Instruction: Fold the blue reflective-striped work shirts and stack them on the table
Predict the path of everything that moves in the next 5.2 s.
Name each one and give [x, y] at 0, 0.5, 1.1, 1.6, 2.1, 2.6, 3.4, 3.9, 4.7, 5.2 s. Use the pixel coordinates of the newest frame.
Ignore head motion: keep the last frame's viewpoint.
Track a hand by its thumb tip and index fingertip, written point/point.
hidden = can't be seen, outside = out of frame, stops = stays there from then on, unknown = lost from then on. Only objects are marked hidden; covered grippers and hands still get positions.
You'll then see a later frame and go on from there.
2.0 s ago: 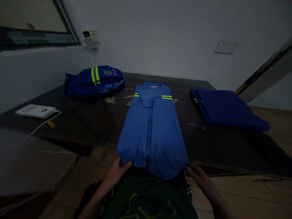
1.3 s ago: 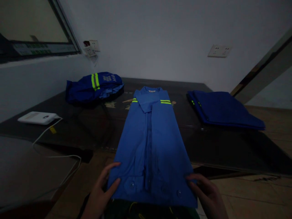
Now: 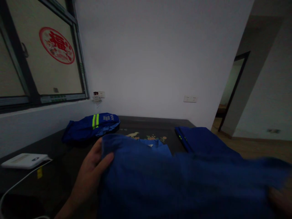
light blue work shirt with reflective stripes: [169, 182] [150, 173] [150, 172] [150, 170] [149, 168] [149, 165] [151, 164] [151, 159] stops

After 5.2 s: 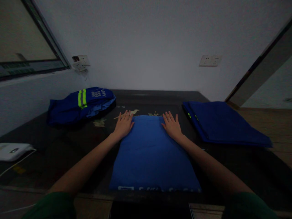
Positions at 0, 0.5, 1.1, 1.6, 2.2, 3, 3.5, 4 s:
left hand: [135, 122]/[135, 115] [145, 156]/[151, 145] [151, 181]/[158, 165] [128, 178]/[132, 160] [131, 117]/[133, 116] [133, 117]/[131, 118] [145, 126]/[146, 119] [135, 121]/[136, 116]
right hand: [162, 123]/[163, 115] [161, 149]/[160, 137] [159, 171]/[155, 155] [181, 171]/[178, 153] [174, 120]/[172, 116] [171, 118]/[171, 116] [161, 125]/[161, 118] [166, 124]/[167, 117]

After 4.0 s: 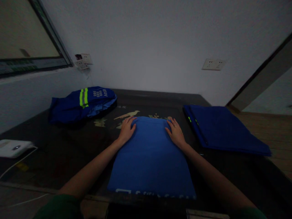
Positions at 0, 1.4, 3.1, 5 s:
light blue work shirt with reflective stripes: [151, 157] [155, 154] [224, 127] [227, 126]
left hand: [135, 124]/[136, 118] [138, 139]/[133, 126] [199, 119]/[197, 112] [71, 114]/[64, 110]
right hand: [166, 128]/[167, 121] [182, 139]/[177, 128] [250, 129]/[246, 124] unknown

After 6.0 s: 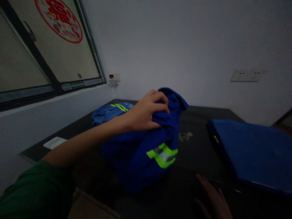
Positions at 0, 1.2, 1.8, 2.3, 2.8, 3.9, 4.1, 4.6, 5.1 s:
dark blue work shirt with reflective stripes: [146, 146] [162, 146] [159, 171] [157, 165] [165, 170] [175, 165] [159, 175] [162, 182] [169, 189]
left hand: [164, 122]/[169, 118] [144, 122]/[142, 123] [153, 205]/[161, 200] [129, 127]/[126, 126] [146, 129]/[146, 129] [140, 110]/[141, 109] [133, 137]/[139, 137] [154, 166]/[162, 160] [155, 140]/[157, 142]
right hand: [201, 197]/[199, 177] [228, 174]/[220, 166] [196, 181]/[193, 161] [223, 214]/[210, 206] [233, 188]/[225, 188] [289, 171]/[282, 168] [269, 197]/[257, 190] [255, 211]/[244, 195] [245, 217]/[240, 195]

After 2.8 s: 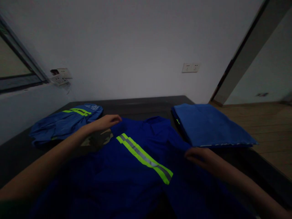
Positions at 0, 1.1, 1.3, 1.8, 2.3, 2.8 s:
dark blue work shirt with reflective stripes: [135, 167] [141, 160] [129, 177] [131, 182] [136, 186] [132, 185]
left hand: [110, 131]/[113, 131] [97, 111]/[99, 109] [97, 144]/[106, 142] [124, 167]/[132, 158] [120, 141]/[124, 142] [110, 131]/[113, 133]
right hand: [189, 157]/[184, 160] [214, 132]/[212, 132] [207, 154]/[202, 151] [201, 168]/[195, 160] [197, 175]/[193, 161] [186, 156]/[183, 153]

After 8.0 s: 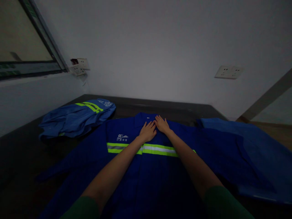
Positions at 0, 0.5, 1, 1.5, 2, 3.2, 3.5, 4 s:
dark blue work shirt with reflective stripes: [148, 173] [148, 173] [148, 173] [148, 173] [145, 180] [150, 190] [151, 190] [152, 207]
left hand: [156, 130]/[156, 124] [147, 133]/[150, 128] [143, 160]/[145, 146] [130, 146]/[137, 135] [90, 147]/[97, 139] outside unknown
right hand: [155, 121]/[154, 117] [156, 121]/[155, 117] [166, 159]/[164, 146] [171, 152]/[168, 141] [170, 153]/[168, 142] unknown

